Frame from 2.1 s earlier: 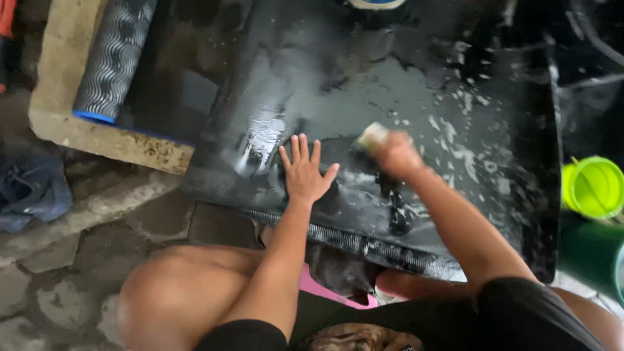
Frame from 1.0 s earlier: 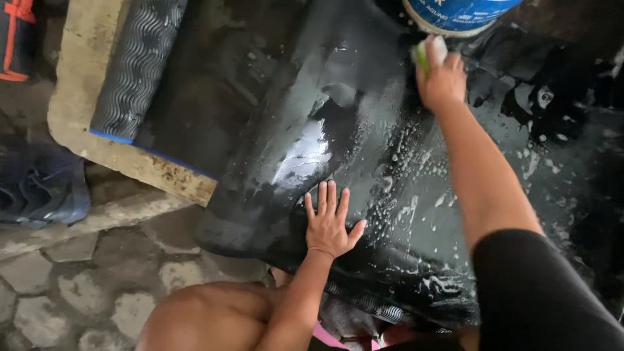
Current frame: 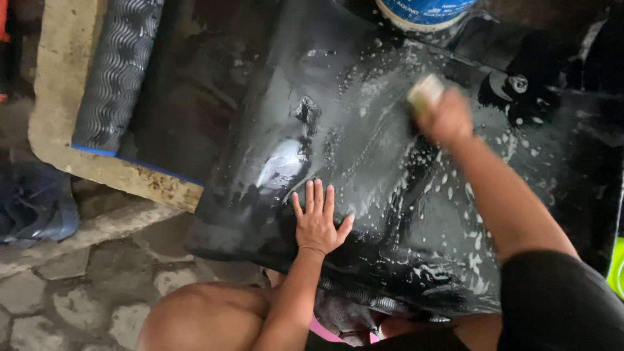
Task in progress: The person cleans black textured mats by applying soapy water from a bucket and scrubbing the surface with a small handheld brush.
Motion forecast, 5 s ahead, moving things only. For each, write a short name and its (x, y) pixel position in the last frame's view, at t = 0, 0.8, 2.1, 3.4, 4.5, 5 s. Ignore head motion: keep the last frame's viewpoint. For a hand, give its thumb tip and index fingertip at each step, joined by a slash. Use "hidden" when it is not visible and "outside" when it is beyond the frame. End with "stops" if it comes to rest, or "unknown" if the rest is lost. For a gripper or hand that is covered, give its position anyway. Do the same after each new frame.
green and white scrub brush: (425, 94) (379, 197) (362, 68) (437, 49) (449, 113) (385, 244)
right hand: (412, 121)/(417, 114) (391, 194)/(397, 171) (356, 92)/(362, 76) (415, 70)/(429, 41) (426, 138)/(450, 115) (379, 266)/(378, 241)

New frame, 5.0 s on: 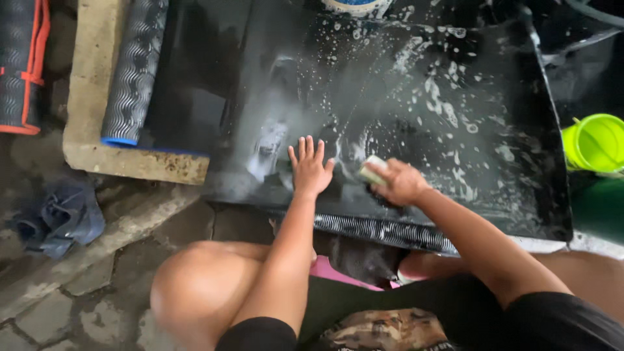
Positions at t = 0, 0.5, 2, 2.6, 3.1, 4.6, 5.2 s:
green and white scrub brush: (372, 170) (345, 186) (291, 31) (302, 6) (324, 17) (367, 162) (345, 195)
left hand: (334, 166)/(321, 147) (311, 177)/(293, 156) (293, 145)/(278, 129) (292, 144)/(277, 127) (293, 144)/(278, 128) (321, 179)/(307, 154) (328, 191)/(323, 163)
right hand: (373, 192)/(366, 167) (346, 207)/(336, 188) (293, 53)/(300, 39) (295, 24)/(296, 1) (313, 42)/(318, 18) (356, 184)/(358, 158) (337, 214)/(346, 196)

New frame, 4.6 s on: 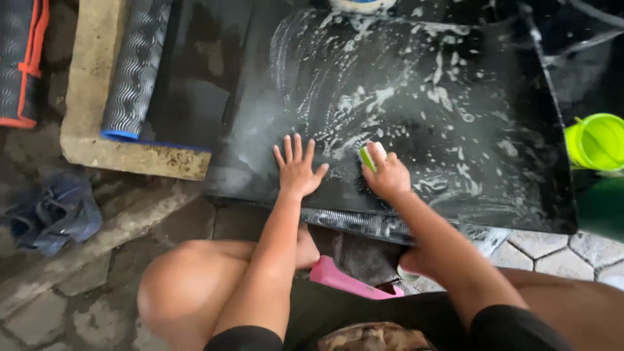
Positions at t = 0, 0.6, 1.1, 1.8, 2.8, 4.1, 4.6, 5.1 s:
green and white scrub brush: (372, 155) (351, 189) (372, 186) (259, 159) (325, 181) (352, 148) (375, 154) (364, 152)
left hand: (326, 172)/(312, 148) (333, 184)/(327, 157) (358, 176)/(354, 164) (275, 167)/(257, 156) (329, 191)/(319, 176) (351, 156)/(343, 137) (380, 159)/(371, 137) (364, 158)/(346, 140)
right hand: (361, 178)/(363, 152) (342, 208)/(351, 190) (356, 203)/(375, 179) (394, 186)/(397, 171) (396, 184)/(396, 171) (395, 184)/(396, 173) (395, 185)/(396, 174) (397, 179)/(398, 169)

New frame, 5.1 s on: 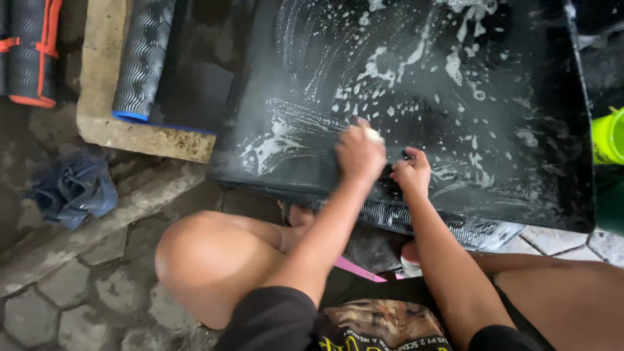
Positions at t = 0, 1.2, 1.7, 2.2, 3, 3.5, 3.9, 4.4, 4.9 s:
green and white scrub brush: (371, 137) (413, 60) (390, 69) (368, 82) (412, 59) (417, 122) (416, 141) (373, 169) (394, 174)
left hand: (371, 143)/(353, 123) (355, 136)/(341, 115) (355, 135)/(342, 114) (355, 134)/(343, 113) (356, 137)/(344, 117) (357, 140)/(344, 122) (366, 148)/(356, 128) (363, 157)/(363, 137) (363, 155)/(363, 136)
right hand: (404, 165)/(406, 156) (404, 79)/(411, 49) (394, 82)/(392, 58) (366, 110)/(377, 95) (410, 79)/(406, 53) (405, 138)/(415, 121) (408, 165)/(416, 138) (370, 187)/(373, 159) (387, 196)/(400, 182)

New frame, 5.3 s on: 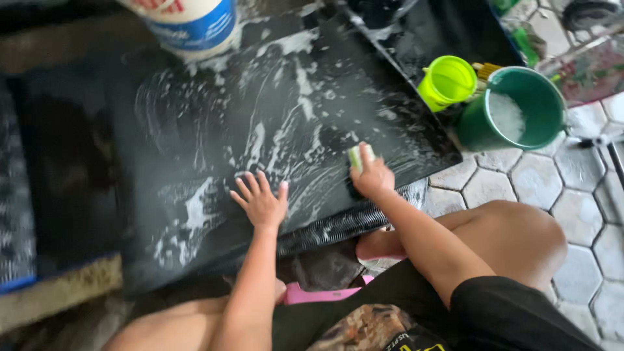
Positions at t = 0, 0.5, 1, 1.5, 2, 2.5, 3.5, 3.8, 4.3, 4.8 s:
green and white scrub brush: (361, 157) (314, 152) (295, 114) (277, 90) (311, 164) (322, 169) (288, 155) (314, 73) (292, 95) (260, 134)
left hand: (281, 191)/(260, 180) (303, 177)/(280, 163) (308, 174)/(284, 161) (306, 172)/(285, 159) (304, 175)/(297, 164) (304, 199)/(291, 181) (296, 183)/(284, 173) (312, 171)/(301, 154) (305, 189)/(295, 173) (298, 191)/(286, 176)
right hand: (347, 178)/(358, 160) (310, 166)/(312, 151) (297, 129)/(284, 112) (279, 110)/(265, 93) (306, 182)/(302, 164) (317, 190)/(315, 168) (285, 165)/(279, 150) (312, 95)/(313, 88) (293, 106)/(297, 104) (257, 141)/(261, 146)

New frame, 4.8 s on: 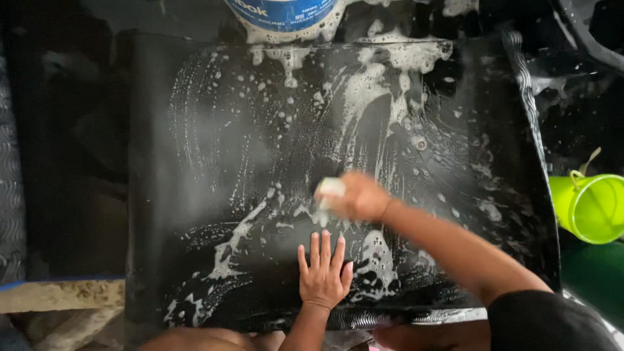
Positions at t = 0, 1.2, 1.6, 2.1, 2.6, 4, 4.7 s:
green and white scrub brush: (330, 192) (369, 263) (380, 267) (389, 256) (436, 271) (381, 256) (348, 344)
plain black rubber mat: (333, 175) (333, 175) (338, 190) (352, 177) (413, 216) (393, 181) (395, 203)
left hand: (353, 270)/(344, 245) (347, 267)/(338, 250) (193, 295)/(128, 308) (226, 251)/(207, 250) outside/(410, 341) (342, 267)/(327, 258) (356, 337)/(318, 276)
right hand: (325, 204)/(326, 206) (361, 278)/(366, 255) (368, 287)/(379, 258) (376, 275)/(397, 255) (447, 280)/(421, 259) (373, 265)/(362, 251) (347, 336)/(321, 341)

